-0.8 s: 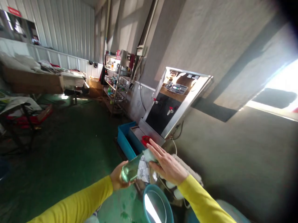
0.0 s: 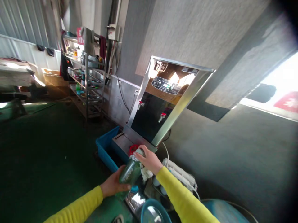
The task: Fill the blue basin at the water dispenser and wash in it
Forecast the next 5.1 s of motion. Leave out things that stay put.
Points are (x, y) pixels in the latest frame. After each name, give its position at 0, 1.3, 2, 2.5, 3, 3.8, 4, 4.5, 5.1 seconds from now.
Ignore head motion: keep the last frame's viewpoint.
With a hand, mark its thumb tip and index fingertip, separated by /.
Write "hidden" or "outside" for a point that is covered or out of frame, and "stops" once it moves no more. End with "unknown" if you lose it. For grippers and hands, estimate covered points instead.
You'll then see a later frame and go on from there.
green transparent bottle: (129, 175) (149, 131) (155, 125) stops
bottle lid with white tag: (140, 154) (170, 124) hidden hidden hidden hidden hidden hidden hidden
left hand: (130, 186)/(132, 168) (152, 132)/(151, 129) (156, 128)/(156, 124) (158, 127)/(157, 123) unknown
right hand: (135, 153)/(137, 148) (172, 120)/(170, 122) (165, 112)/(169, 113) (165, 109)/(170, 110) (165, 107)/(169, 108) (165, 110)/(167, 109) stops

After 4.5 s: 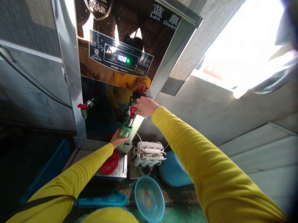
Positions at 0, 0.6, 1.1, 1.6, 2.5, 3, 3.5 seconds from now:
green transparent bottle: (124, 134) (125, 134) (129, 144) outside hidden hidden hidden
bottle lid with white tag: hidden hidden (157, 134) outside hidden hidden hidden
left hand: (129, 139)/(125, 130) (128, 138)/(125, 130) (133, 150)/(130, 139) outside unknown
right hand: (135, 112)/(136, 108) (135, 113)/(136, 109) (152, 130)/(151, 124) outside unknown

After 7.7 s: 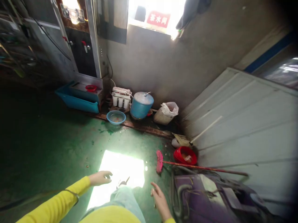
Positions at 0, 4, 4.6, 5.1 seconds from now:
round blue basin: (116, 117) (81, 70) (84, 68) (83, 66)
left hand: (111, 180)/(112, 175) (75, 69)/(74, 71) (82, 64)/(81, 65) (87, 62)/(84, 62)

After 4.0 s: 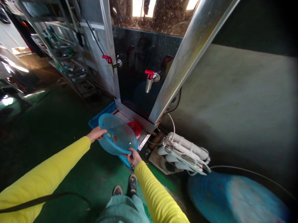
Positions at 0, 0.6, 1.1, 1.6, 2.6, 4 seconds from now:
round blue basin: (117, 135) (124, 126) (123, 121) (115, 127) (124, 124) (125, 129)
left hand: (108, 131)/(106, 131) (123, 118)/(121, 116) (135, 115)/(129, 107) (103, 134)/(102, 138) (113, 144)/(112, 143) (114, 147)/(113, 146)
right hand: (129, 149)/(129, 150) (130, 144)/(128, 145) (127, 141)/(125, 141) unknown

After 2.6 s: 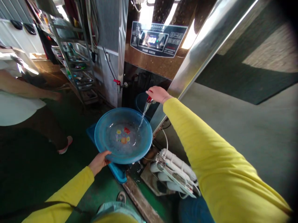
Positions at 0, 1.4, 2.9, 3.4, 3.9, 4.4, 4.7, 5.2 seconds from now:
round blue basin: (123, 135) (123, 139) hidden hidden (118, 138) (124, 137) (126, 138) (127, 140)
right hand: (146, 92)/(149, 95) (146, 93)/(151, 95) (146, 99)/(147, 99) (145, 99)/(147, 99) (144, 99)/(147, 99) (148, 92)/(150, 95) stops

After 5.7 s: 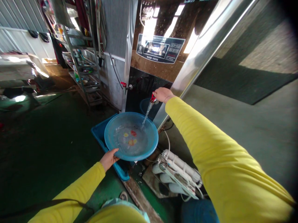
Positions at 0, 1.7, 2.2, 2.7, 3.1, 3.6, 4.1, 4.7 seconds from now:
round blue basin: (131, 136) (152, 221) outside outside outside outside stops
red tap lever: (153, 97) (156, 104) hidden hidden hidden hidden hidden hidden
left hand: (119, 149)/(119, 147) outside outside outside (137, 219)/(136, 215) (133, 212)/(130, 210) (141, 217)/(140, 215) (135, 207)/(135, 203)

